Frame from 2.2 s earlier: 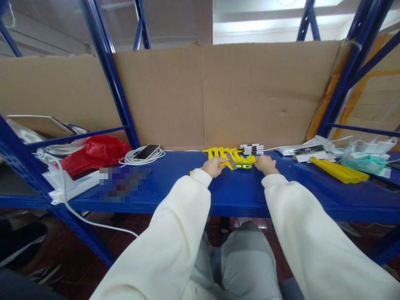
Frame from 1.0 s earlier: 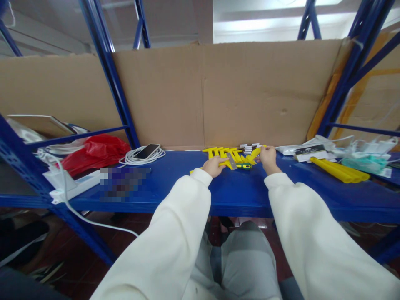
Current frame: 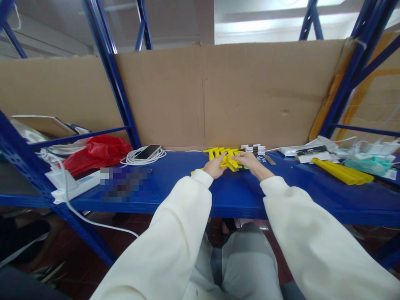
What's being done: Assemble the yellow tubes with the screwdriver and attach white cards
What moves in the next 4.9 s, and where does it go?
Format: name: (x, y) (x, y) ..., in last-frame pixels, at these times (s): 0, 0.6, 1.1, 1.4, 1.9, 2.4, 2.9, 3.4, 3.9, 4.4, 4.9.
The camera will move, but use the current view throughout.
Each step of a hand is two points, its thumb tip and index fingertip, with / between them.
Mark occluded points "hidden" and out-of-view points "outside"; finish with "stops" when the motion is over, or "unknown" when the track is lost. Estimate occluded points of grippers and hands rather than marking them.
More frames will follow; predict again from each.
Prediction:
small yellow clamp plate: (232, 161) (230, 161) (231, 161) (230, 161) (232, 165) (233, 167) (233, 166) (235, 169) (235, 169) (235, 166) (232, 158)
left hand: (225, 168)/(226, 152) (225, 166)/(225, 151) (226, 165)/(229, 158) (225, 164)/(228, 158) (226, 167)/(230, 161) (225, 169)/(231, 164) (226, 168)/(230, 162) (227, 170)/(234, 165) (227, 170)/(234, 166) (227, 168)/(235, 163) (225, 162)/(230, 158)
right hand: (228, 157)/(233, 160) (227, 159)/(235, 157) (261, 157)/(258, 151) (264, 162)/(260, 159) (261, 162)/(260, 161) (258, 164)/(259, 160) (255, 162)/(257, 159) (233, 157)/(234, 160) (235, 160)/(233, 161) (233, 157)/(233, 151) (233, 154)/(233, 150)

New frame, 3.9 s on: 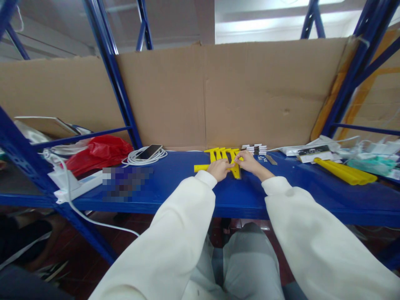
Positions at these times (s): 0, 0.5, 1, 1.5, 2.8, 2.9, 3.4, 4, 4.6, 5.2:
yellow scraper handle: (219, 167) (220, 166) (219, 162) (219, 162) (219, 153) (215, 159) (217, 175) stops
small yellow clamp plate: (236, 169) (236, 166) (233, 158) (230, 156) hidden hidden hidden hidden hidden hidden
left hand: (228, 170)/(235, 166) (228, 168)/(236, 163) (226, 162)/(231, 158) (224, 162)/(228, 151) (222, 150)/(224, 144) (220, 147)/(221, 148) (226, 160)/(223, 157) (226, 161)/(224, 158) (226, 160)/(225, 158) (230, 161)/(228, 160)
right hand: (236, 160)/(234, 161) (235, 157)/(234, 151) (234, 154)/(234, 150) (227, 159)/(230, 161) (263, 154)/(260, 152) unknown

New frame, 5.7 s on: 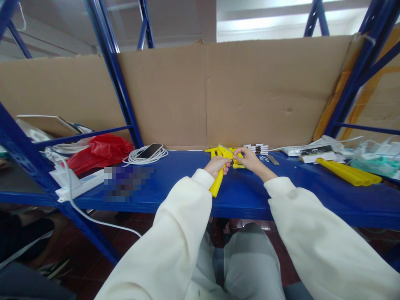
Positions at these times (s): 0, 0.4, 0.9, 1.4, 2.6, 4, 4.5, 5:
green and yellow screwdriver: (240, 166) (240, 166) (240, 166) (243, 166) (241, 160) (250, 145) stops
left hand: (231, 161)/(231, 159) (233, 161)/(231, 159) (226, 158)/(224, 156) (223, 158)/(220, 155) (222, 157)/(220, 154) (223, 160)/(221, 157) (222, 160)/(222, 157) (225, 160)/(225, 156)
right hand: (232, 155)/(235, 155) (232, 155)/(231, 150) (239, 151)/(239, 152) (250, 171)/(248, 164) (246, 162)/(241, 157) (255, 138)/(256, 144) (255, 140)/(256, 145) (253, 141)/(255, 145)

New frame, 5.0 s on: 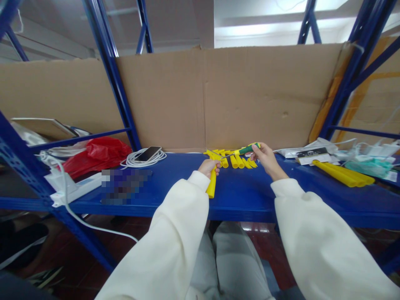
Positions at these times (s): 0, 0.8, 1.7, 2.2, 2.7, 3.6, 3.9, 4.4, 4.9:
right hand: (251, 144)/(252, 147) (252, 141)/(252, 148) (249, 145)/(250, 148) (245, 151)/(245, 145) (246, 148)/(249, 152) (249, 145)/(249, 150) stops

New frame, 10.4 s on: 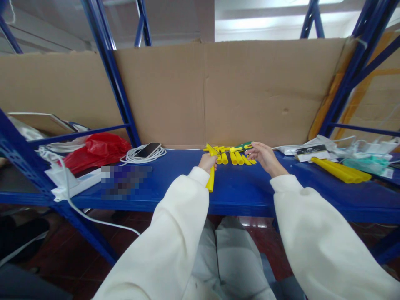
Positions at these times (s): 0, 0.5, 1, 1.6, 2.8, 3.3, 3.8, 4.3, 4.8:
green and yellow screwdriver: (241, 148) (241, 148) (241, 149) (242, 147) (242, 149) (242, 148) (253, 143) (234, 162) (234, 165)
right hand: (248, 141)/(250, 146) (249, 143)/(248, 141) (247, 142)/(248, 146) (247, 141)/(249, 145) (243, 144)/(247, 148) (245, 142)/(247, 146) (258, 136)/(260, 142) (235, 164)/(238, 161) (256, 158)/(251, 156)

